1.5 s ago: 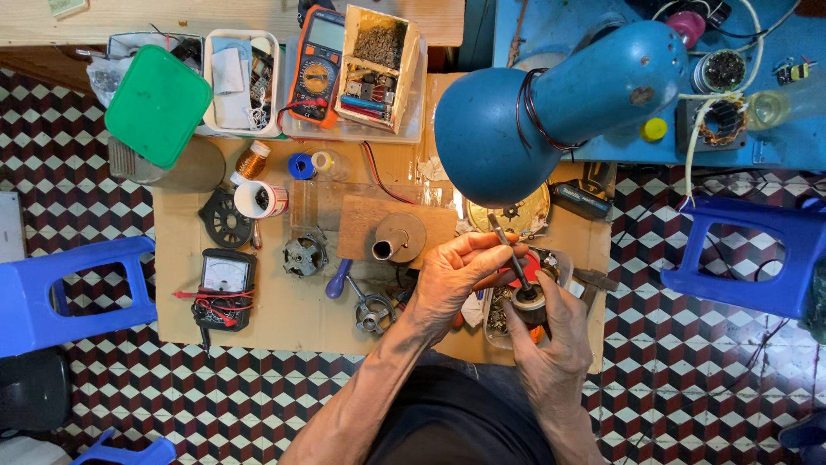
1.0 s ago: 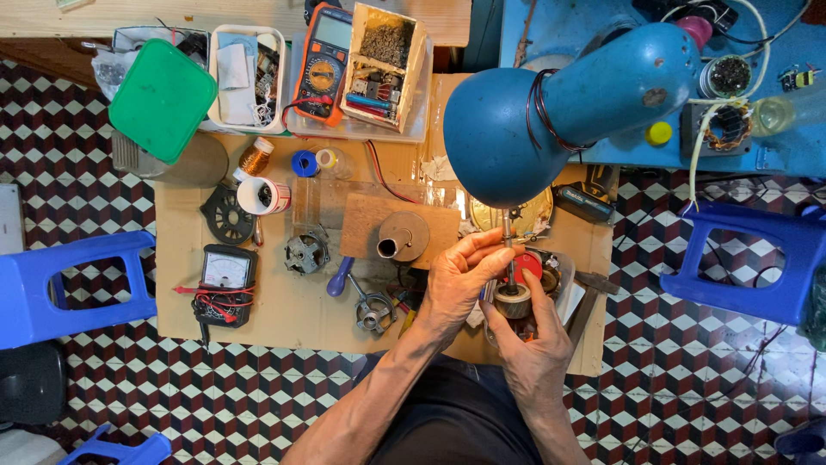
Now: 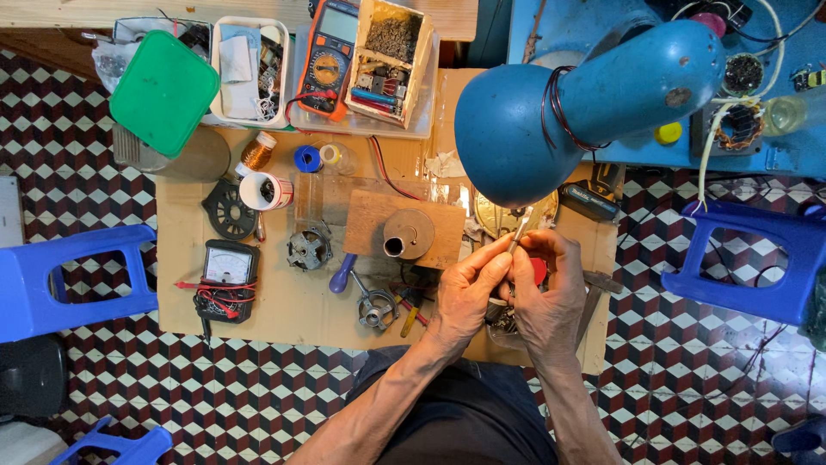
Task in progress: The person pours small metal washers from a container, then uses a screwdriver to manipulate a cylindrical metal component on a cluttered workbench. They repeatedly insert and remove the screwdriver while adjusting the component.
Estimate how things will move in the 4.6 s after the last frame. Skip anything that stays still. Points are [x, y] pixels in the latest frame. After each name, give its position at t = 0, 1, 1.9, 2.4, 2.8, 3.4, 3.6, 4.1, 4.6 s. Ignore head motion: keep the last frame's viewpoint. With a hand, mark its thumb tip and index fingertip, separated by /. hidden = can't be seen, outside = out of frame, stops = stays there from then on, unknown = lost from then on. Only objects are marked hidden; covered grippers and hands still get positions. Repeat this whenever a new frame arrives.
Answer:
left hand: [505, 260]/[513, 237] [500, 256]/[509, 231] [504, 256]/[507, 241] [498, 256]/[506, 258] [504, 260]/[510, 265] [523, 278]/[513, 263] [523, 276]/[516, 264] [519, 279]/[525, 275] [525, 274]/[503, 274]
right hand: [518, 254]/[532, 236] [514, 252]/[518, 239] [532, 244]/[540, 231] [529, 251]/[530, 234] [535, 252]/[508, 240] [546, 261]/[529, 254] [547, 259]/[533, 251] [544, 252]/[532, 247] [534, 249]/[528, 246]

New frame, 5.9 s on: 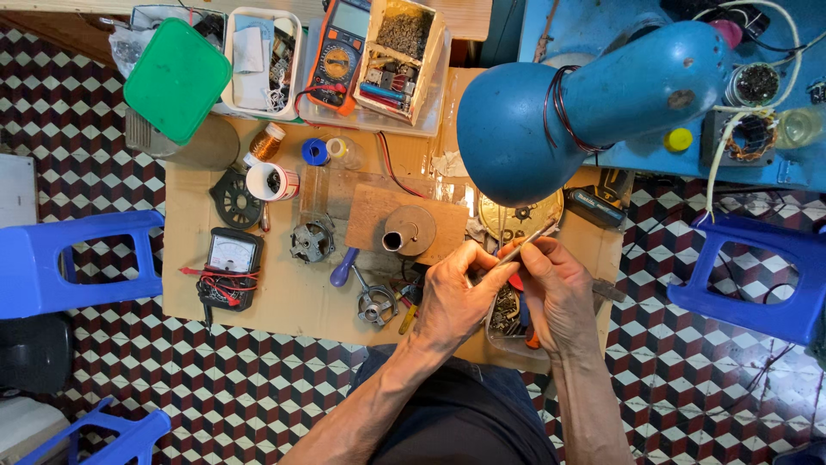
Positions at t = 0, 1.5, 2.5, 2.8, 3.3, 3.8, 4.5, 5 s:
metal motor rotor with shaft: [488, 270] [479, 274] [491, 271] [500, 272] [456, 306] [411, 350] [391, 385] [417, 373]
left hand: [512, 267]/[496, 267] [495, 266]/[481, 266] [502, 269]/[503, 247] [505, 264]/[505, 242] [416, 290]/[437, 280] [335, 336]/[358, 321] [319, 356]/[341, 330] [354, 348]/[375, 329]
right hand: [533, 253]/[524, 245] [504, 254]/[498, 249] [519, 252]/[504, 251] [530, 255]/[515, 249] [488, 304]/[468, 290] [457, 334]/[448, 326] [378, 403]/[413, 356] [403, 387]/[437, 362]

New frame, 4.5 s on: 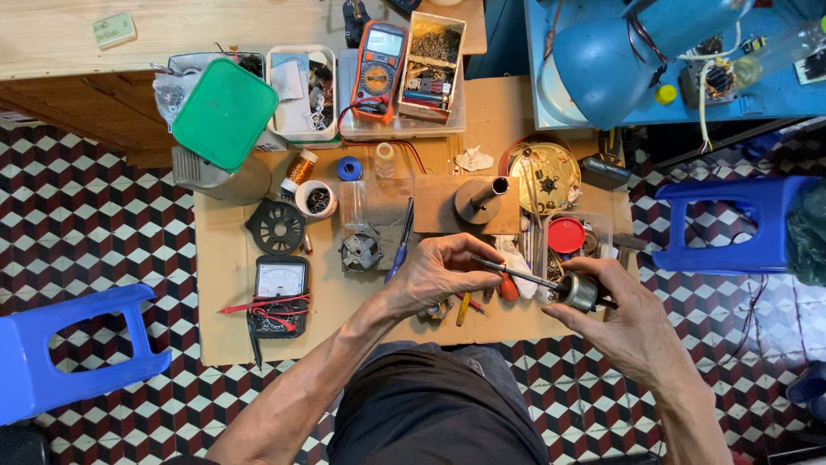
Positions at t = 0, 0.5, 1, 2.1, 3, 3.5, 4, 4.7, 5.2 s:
metal motor rotor with shaft: [563, 288] [568, 285] [579, 295] [570, 297] [548, 328] [538, 319] [535, 327] [539, 269] [559, 225]
left hand: [492, 279]/[498, 259] [509, 275]/[516, 260] [519, 282]/[523, 276] [507, 273]/[513, 266] [517, 281]/[531, 275] [518, 264]/[535, 266] [521, 265]/[529, 267] [548, 238]/[548, 224] [559, 193]/[559, 185]
right hand: [550, 313]/[567, 266] [559, 302]/[570, 283] [574, 300]/[581, 296] [560, 319]/[571, 288] [579, 324]/[544, 340] [569, 321]/[531, 321] [562, 326]/[530, 326] [578, 249]/[584, 235] [570, 186]/[577, 172]

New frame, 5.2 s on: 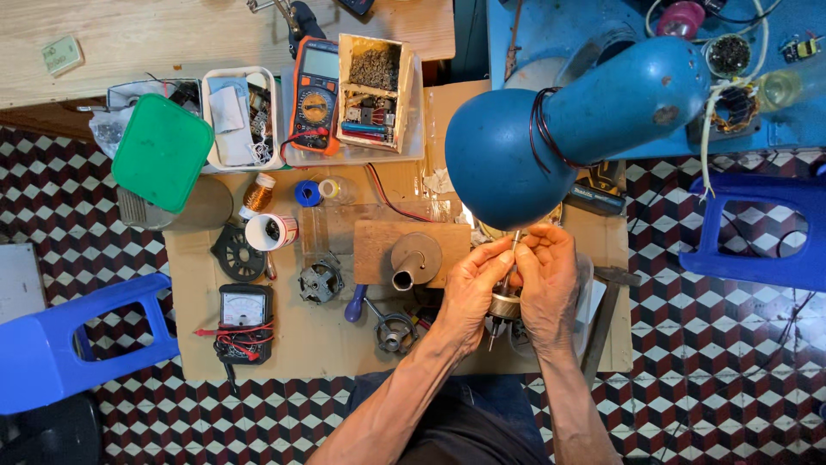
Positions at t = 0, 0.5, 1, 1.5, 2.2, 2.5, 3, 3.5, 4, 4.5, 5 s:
metal motor rotor with shaft: [506, 293] [515, 298] [517, 307] [525, 305] [528, 296] [528, 293] [530, 280] [530, 286] [530, 290] [537, 291] [546, 298]
left hand: [507, 257]/[514, 240] [517, 254]/[516, 243] [521, 263]/[520, 254] [528, 261]/[526, 250] [537, 262]/[529, 249] [535, 260]/[527, 243] [526, 235]/[516, 224] [528, 251]/[521, 239] [507, 241]/[515, 239] [516, 243]/[529, 244] [535, 254]/[536, 246]
right hand: [521, 248]/[532, 230] [531, 251]/[538, 235] [537, 263]/[541, 247] [545, 262]/[548, 245] [551, 264]/[556, 246] [551, 263]/[557, 242] [521, 280]/[543, 237] [528, 266]/[542, 239] [522, 266]/[536, 244] [526, 269]/[542, 246] [544, 270]/[556, 240]

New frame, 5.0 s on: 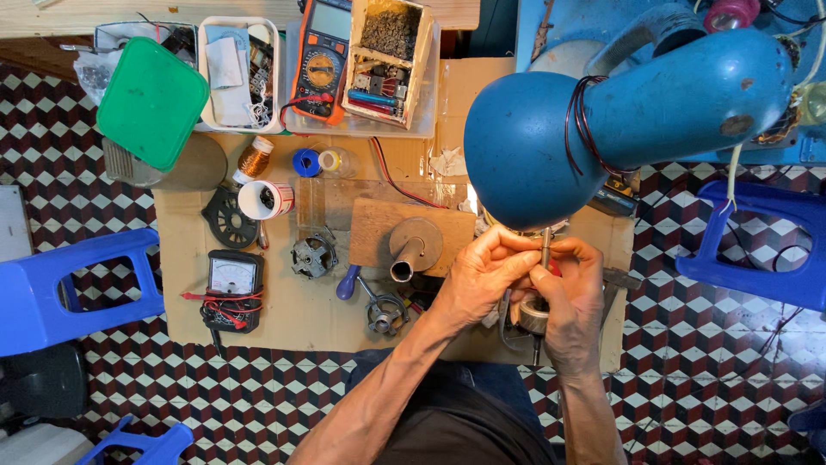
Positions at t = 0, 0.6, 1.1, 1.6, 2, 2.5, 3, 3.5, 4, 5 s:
metal motor rotor with shaft: [538, 301] [532, 311] [523, 314] [516, 313] [521, 321] [494, 365] outside outside outside outside
left hand: [532, 256]/[534, 246] [515, 268]/[516, 261] [506, 263]/[507, 254] [501, 272]/[500, 266] [505, 277]/[525, 275] [463, 325]/[494, 317] outside outside outside outside
right hand: [540, 272]/[555, 242] [526, 278]/[530, 251] [518, 283]/[523, 254] [510, 282]/[521, 251] [517, 296]/[522, 258] [515, 363]/[482, 336] outside/[383, 458] outside outside outside

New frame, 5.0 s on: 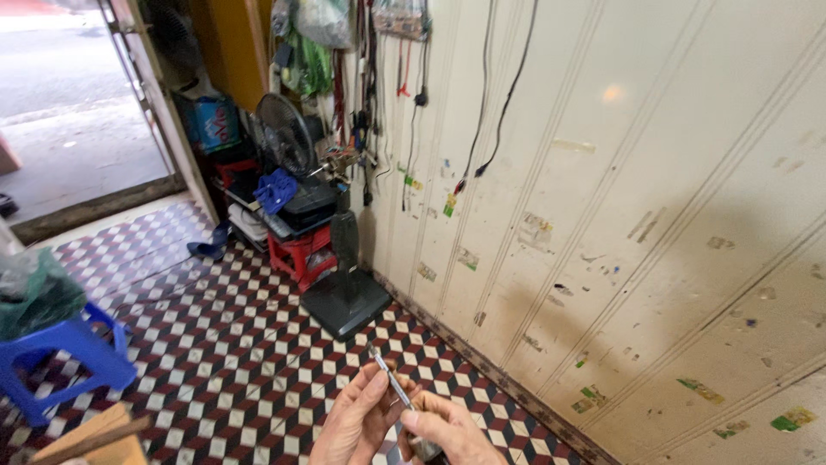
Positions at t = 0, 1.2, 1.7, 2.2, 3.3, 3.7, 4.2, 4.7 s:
metal motor rotor with shaft: [414, 417] [368, 392] [362, 394] [298, 416] outside outside outside outside
left hand: [380, 372]/[388, 371] [327, 371]/[334, 360] [333, 370]/[340, 357] [261, 424]/[247, 420] outside outside outside outside
right hand: [408, 408]/[406, 420] [361, 403]/[364, 402] [358, 392]/[355, 402] [295, 424]/[302, 434] outside outside outside outside

